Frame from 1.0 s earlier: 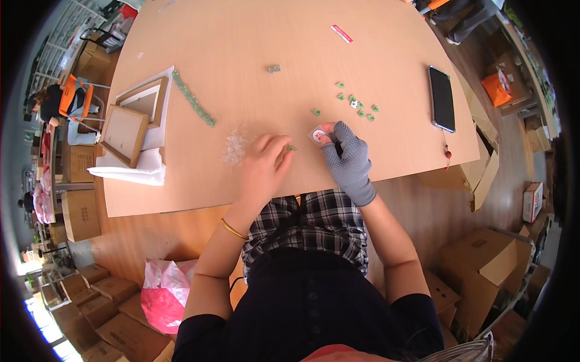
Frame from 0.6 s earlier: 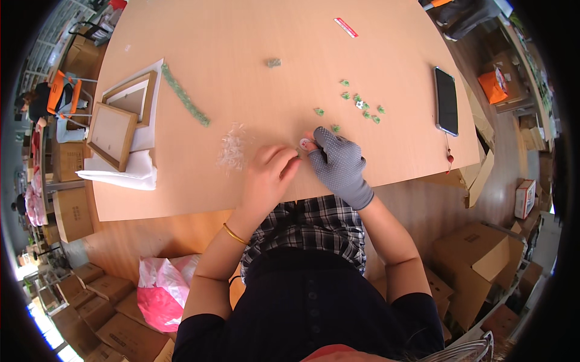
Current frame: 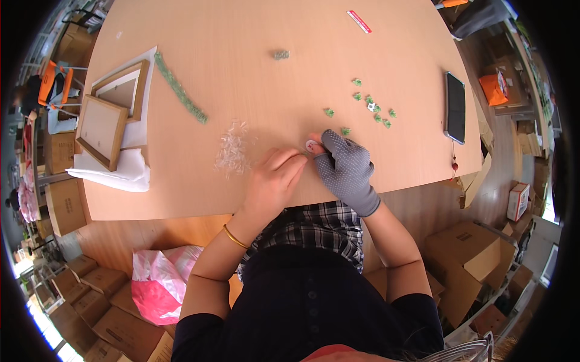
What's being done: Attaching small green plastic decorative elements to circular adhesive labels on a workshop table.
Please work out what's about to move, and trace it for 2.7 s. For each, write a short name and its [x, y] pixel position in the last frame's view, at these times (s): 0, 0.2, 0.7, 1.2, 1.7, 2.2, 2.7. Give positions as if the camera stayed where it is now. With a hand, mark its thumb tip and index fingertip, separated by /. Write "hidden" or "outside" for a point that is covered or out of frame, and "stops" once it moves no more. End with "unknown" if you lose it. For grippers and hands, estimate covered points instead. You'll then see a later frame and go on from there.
round white and red adhesive label: [311, 145] [311, 145] [310, 146] [352, 125] [351, 121] [350, 120] [322, 143]
small green plastic decoration: [277, 55] [277, 55] [277, 55] [277, 55] [276, 55] [277, 71] [303, 163]
right hand: [312, 145]/[318, 144] [313, 145]/[317, 145] [312, 145]/[316, 145] [356, 127]/[356, 118] [356, 125]/[356, 113] [354, 123]/[352, 112] [323, 141]/[324, 134]

